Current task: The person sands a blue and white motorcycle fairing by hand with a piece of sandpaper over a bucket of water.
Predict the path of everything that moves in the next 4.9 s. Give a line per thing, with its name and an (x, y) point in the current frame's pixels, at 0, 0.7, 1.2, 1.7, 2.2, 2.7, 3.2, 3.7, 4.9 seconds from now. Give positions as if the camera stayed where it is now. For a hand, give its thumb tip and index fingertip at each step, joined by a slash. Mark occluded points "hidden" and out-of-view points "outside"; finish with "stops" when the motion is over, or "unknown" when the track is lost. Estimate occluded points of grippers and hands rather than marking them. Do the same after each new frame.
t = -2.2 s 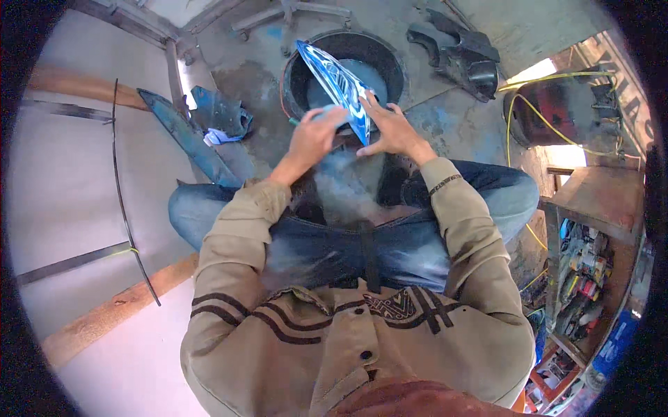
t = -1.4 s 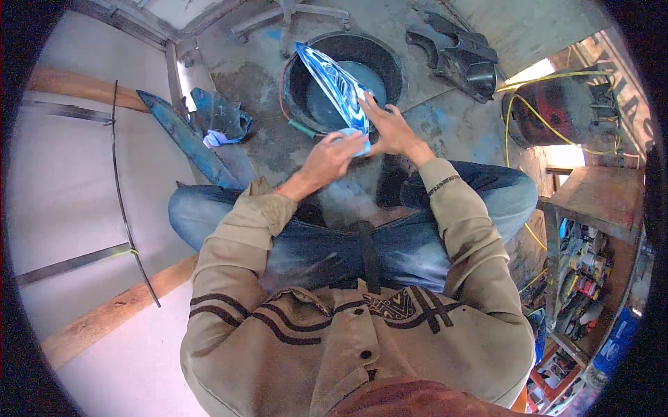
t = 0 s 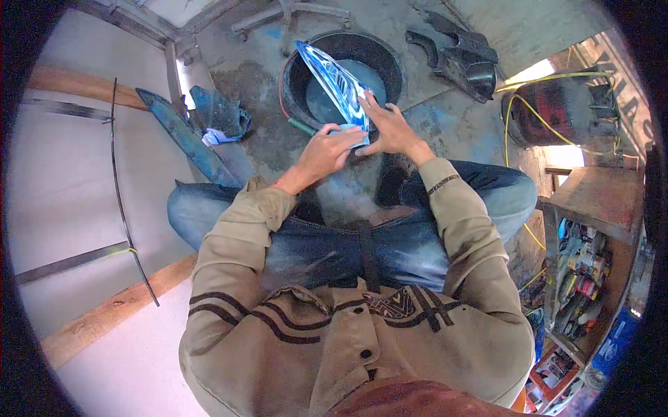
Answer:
light blue piece of sandpaper: (356, 134) (342, 122) (337, 115) (329, 108) (330, 109) (336, 114) (333, 110) (341, 118) (340, 116)
left hand: (348, 150)/(365, 137) (337, 140)/(353, 124) (333, 133)/(348, 120) (328, 126)/(343, 108) (331, 126)/(343, 112) (332, 134)/(348, 116) (331, 128)/(346, 113) (340, 134)/(355, 121) (339, 133)/(353, 119)

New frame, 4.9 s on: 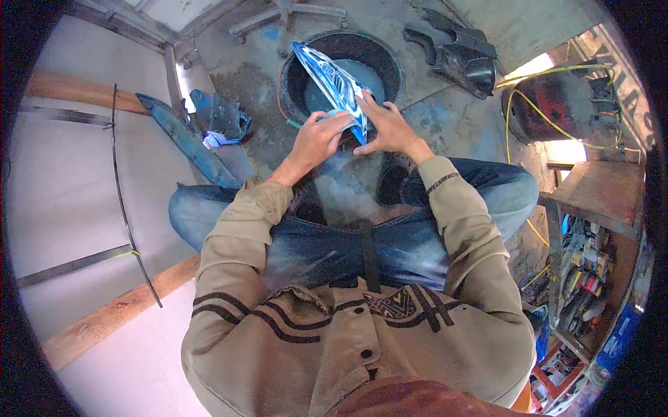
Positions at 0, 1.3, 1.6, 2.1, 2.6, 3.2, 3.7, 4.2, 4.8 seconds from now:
light blue piece of sandpaper: (340, 117) (347, 125) (338, 115) (334, 112) (332, 111) (350, 127) (342, 121) (337, 115) (346, 124)

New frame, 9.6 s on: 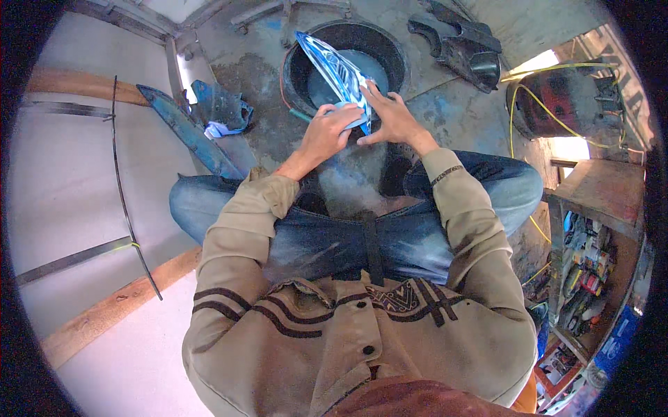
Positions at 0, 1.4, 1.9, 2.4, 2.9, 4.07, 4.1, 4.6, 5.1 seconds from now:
light blue piece of sandpaper: (351, 114) (339, 104) (346, 111) (357, 122) (349, 113) (364, 128) stops
left hand: (348, 129)/(362, 114) (340, 124)/(356, 109) (341, 130)/(359, 116) (349, 138)/(367, 124) (344, 129)/(361, 113) (351, 139)/(370, 127) (351, 139)/(369, 126) (348, 138)/(368, 125) (352, 143)/(372, 130)

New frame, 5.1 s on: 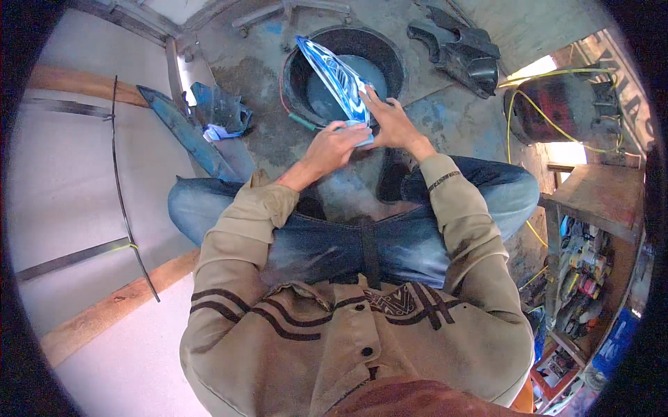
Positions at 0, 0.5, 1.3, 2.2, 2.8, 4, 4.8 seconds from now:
light blue piece of sandpaper: (360, 132) (354, 126) (342, 110) (355, 127) (353, 125) (361, 133) (358, 132)
left hand: (350, 148)/(370, 135) (347, 141)/(365, 129) (340, 125)/(353, 111) (346, 140)/(365, 128) (347, 140)/(362, 128) (352, 146)/(370, 136) (350, 145)/(365, 130)

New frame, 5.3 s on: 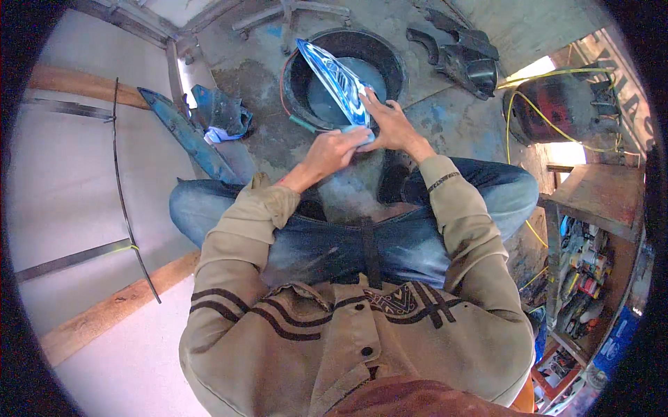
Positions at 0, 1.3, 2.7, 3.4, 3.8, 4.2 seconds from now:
light blue piece of sandpaper: (361, 136) (361, 133) (362, 134) (347, 114) (348, 114) (364, 135)
left hand: (353, 145)/(366, 131) (353, 145)/(369, 133) (354, 147)/(370, 136) (343, 128)/(354, 114) (343, 127)/(355, 114) (354, 145)/(369, 133)

